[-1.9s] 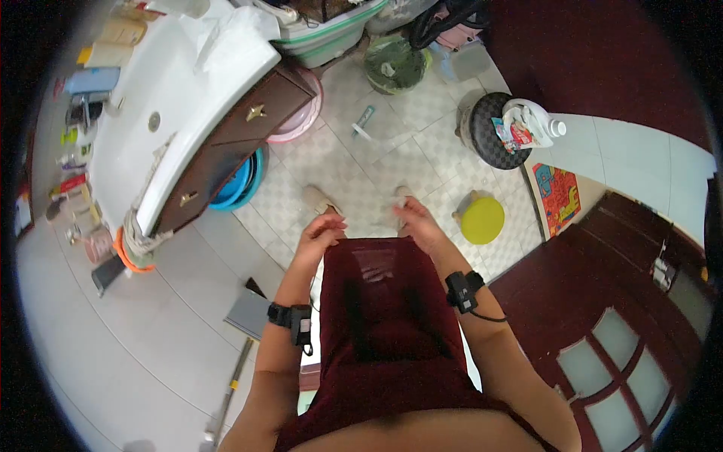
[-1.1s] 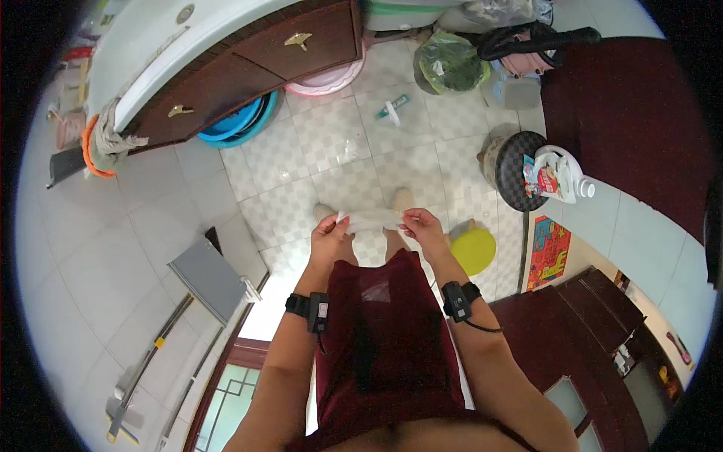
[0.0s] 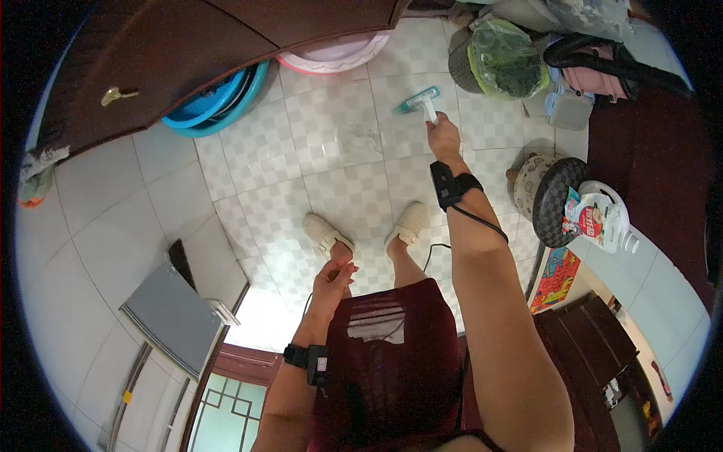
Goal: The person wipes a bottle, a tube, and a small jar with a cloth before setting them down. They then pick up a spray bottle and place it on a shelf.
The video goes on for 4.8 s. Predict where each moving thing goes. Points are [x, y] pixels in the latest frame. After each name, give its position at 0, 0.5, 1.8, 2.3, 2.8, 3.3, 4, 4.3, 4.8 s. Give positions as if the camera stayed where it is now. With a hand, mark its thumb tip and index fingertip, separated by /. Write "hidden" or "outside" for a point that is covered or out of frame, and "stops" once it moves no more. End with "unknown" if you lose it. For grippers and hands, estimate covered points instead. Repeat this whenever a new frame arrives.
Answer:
white spray bottle: [430, 116] [507, 179] hidden hidden hidden hidden hidden hidden hidden
left hand: [351, 265]/[351, 260] [364, 292]/[366, 280] unknown
right hand: [426, 122]/[436, 115] [543, 202]/[543, 187] unknown

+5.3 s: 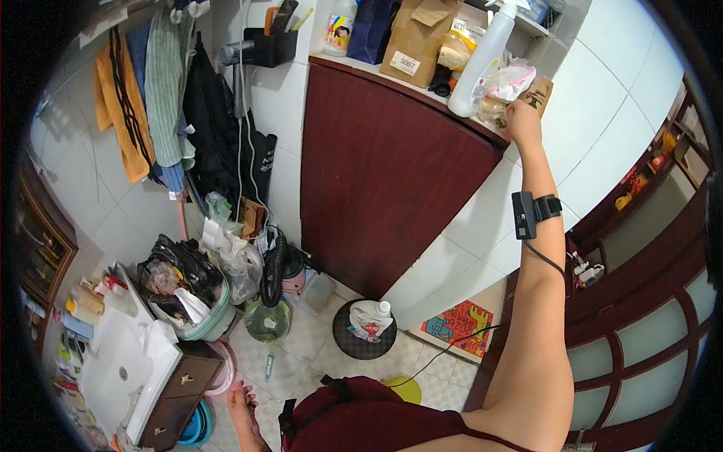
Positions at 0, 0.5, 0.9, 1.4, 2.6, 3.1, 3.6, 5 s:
left hand: [238, 385]/[241, 382] [238, 395]/[242, 391] [239, 429]/[242, 425] outside outside outside outside outside
right hand: [513, 107]/[513, 106] [452, 122]/[451, 114] [227, 346]/[213, 338] [177, 378]/[149, 364] [170, 366]/[148, 366] [170, 366]/[148, 365] [172, 369]/[147, 368] [171, 371]/[146, 370]

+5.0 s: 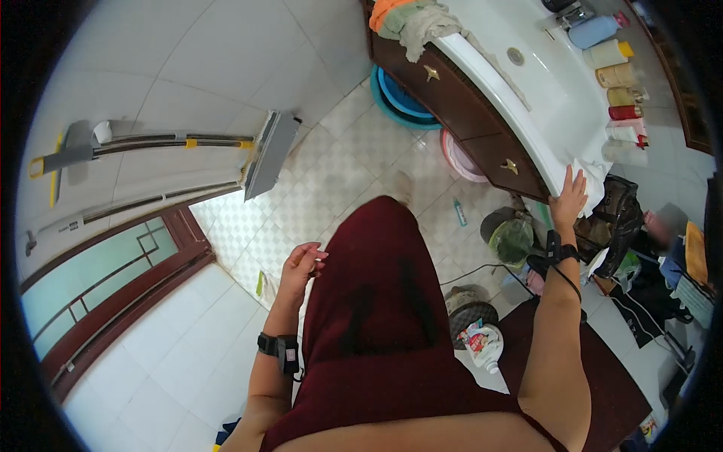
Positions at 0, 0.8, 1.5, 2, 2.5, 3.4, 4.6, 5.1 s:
thin white wipe: [473, 239] [473, 239] [473, 239] [473, 239] [473, 239] [473, 239] [441, 250] [512, 247]
left hand: [313, 248]/[319, 245] [305, 259]/[310, 256] [357, 249]/[359, 248] [368, 246]/[370, 247] [380, 246]/[382, 246] [416, 269]/[417, 268] [421, 258]/[421, 259] [426, 256]/[426, 259]
right hand: [556, 199]/[570, 165] [556, 198]/[569, 166] [555, 195]/[569, 167] [553, 194]/[568, 167] [553, 193]/[569, 167] [552, 197]/[568, 178] [447, 255]/[449, 251] [509, 260]/[512, 258]

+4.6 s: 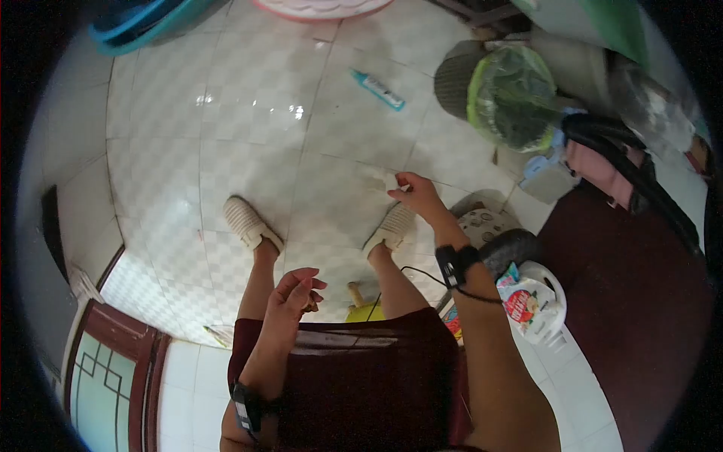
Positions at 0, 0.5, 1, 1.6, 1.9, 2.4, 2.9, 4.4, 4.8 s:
teal tube: [378, 89] [378, 89] [366, 82] [586, 162] hidden hidden hidden hidden hidden
thin white wipe: [380, 181] [538, 116] hidden hidden hidden hidden hidden hidden hidden
small brown and beige clip: hidden [318, 294] [282, 275] [331, 346] outside hidden hidden outside outside
left hand: [306, 279]/[316, 273] [316, 270]/[327, 265] [277, 250]/[291, 246] [320, 312]/[334, 301] outside unknown
right hand: [393, 193]/[395, 180] [543, 151]/[546, 144] [373, 98]/[383, 82] [474, 179]/[490, 136] unknown

